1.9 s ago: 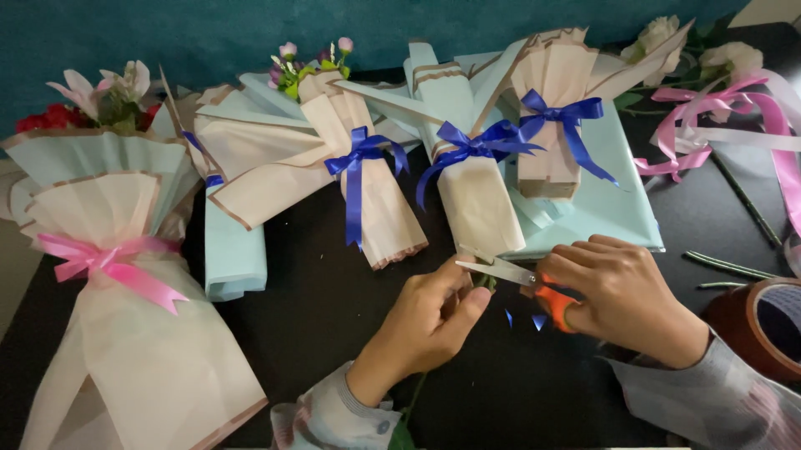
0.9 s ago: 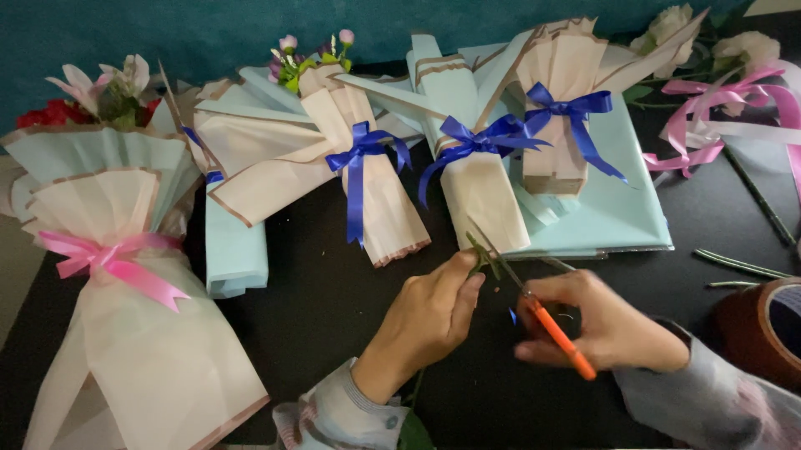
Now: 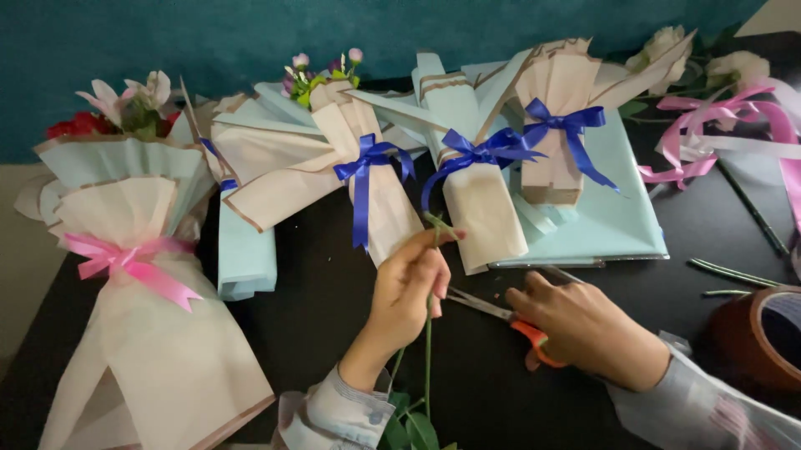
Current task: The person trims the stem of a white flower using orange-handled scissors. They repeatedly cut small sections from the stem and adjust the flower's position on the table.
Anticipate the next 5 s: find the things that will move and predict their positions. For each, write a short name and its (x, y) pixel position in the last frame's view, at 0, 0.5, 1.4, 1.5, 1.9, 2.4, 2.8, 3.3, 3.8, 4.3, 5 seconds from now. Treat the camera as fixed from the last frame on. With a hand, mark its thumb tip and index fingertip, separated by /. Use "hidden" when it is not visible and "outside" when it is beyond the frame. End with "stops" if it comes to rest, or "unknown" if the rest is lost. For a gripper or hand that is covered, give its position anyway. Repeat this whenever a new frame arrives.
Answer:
orange-handled scissors: (514, 321) (522, 323) (519, 337) stops
white flower with long leafy stem: (427, 375) (449, 405) (405, 401) (410, 390) (370, 220) (354, 238) (352, 220) (422, 252) (462, 283) (403, 274) (339, 273)
left hand: (433, 253)/(460, 234) (479, 296)/(496, 274) (530, 306)/(527, 333) (529, 285)/(530, 300) (499, 204)/(503, 184) (483, 203)/(480, 207) (524, 210)/(501, 216) (550, 268)/(519, 292) (583, 284)/(579, 292) (524, 208)/(524, 229) (484, 285)/(509, 294)
right hand: (542, 351)/(514, 298) (558, 380)/(540, 321) (578, 287)/(565, 264) (576, 254)/(556, 250) (578, 215)/(577, 208) (554, 202)/(555, 176) (542, 224)/(541, 218) (606, 294)/(594, 299) (646, 307)/(614, 291) (568, 193)/(578, 168) (611, 300)/(547, 269)

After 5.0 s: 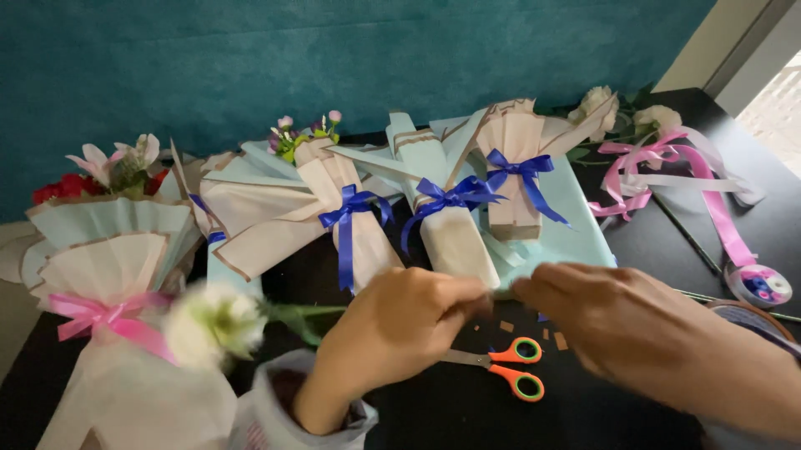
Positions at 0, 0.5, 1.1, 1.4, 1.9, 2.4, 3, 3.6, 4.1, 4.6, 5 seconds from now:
white flower with long leafy stem: (328, 312) (332, 306) (327, 323) (321, 337) (327, 358) (329, 293) (317, 292) (383, 279) (305, 312) (299, 298) (324, 283)
left hand: (457, 314)/(480, 321) (481, 346)/(476, 349) (485, 292)/(492, 298) (494, 276)/(488, 276) (512, 270)/(513, 253) (473, 249)/(466, 251) (476, 256)/(462, 263) (490, 287)/(471, 303) (478, 259)/(478, 264) (492, 267)/(461, 268) (500, 282)/(469, 297)
right hand: (569, 321)/(513, 297) (560, 350)/(520, 353) (573, 287)/(551, 303) (540, 279)/(530, 269) (542, 240)/(571, 269) (520, 242)/(509, 237) (519, 243)/(501, 244) (534, 272)/(535, 289) (534, 257)/(516, 254) (523, 265)/(546, 282) (537, 278)/(556, 297)

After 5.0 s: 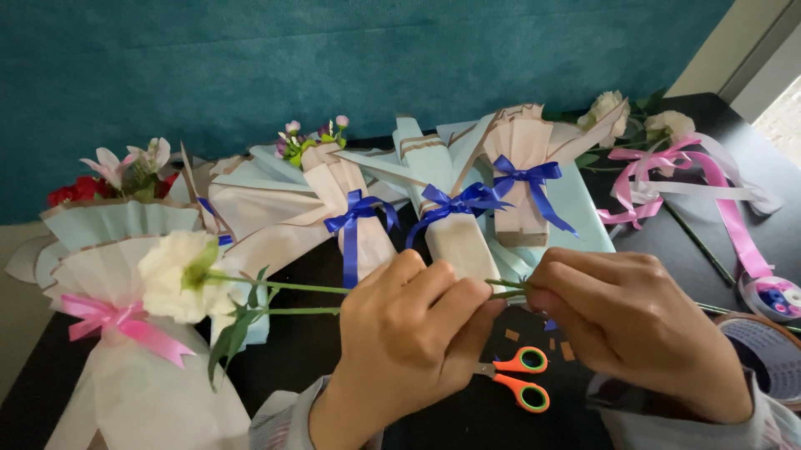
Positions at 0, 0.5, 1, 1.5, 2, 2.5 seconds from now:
white flower with long leafy stem: (325, 291) (358, 295) (361, 304) (359, 295) (396, 290) (372, 305)
left hand: (501, 294)/(469, 308) (505, 305)/(484, 315) (504, 297)/(497, 302) (499, 309)/(460, 335) (499, 310)/(500, 320) (497, 309)/(468, 337)
right hand: (540, 290)/(559, 309) (552, 298)/(557, 329) (566, 282)/(540, 320) (553, 284)/(554, 327) (553, 273)/(564, 339) (555, 314)/(521, 278)

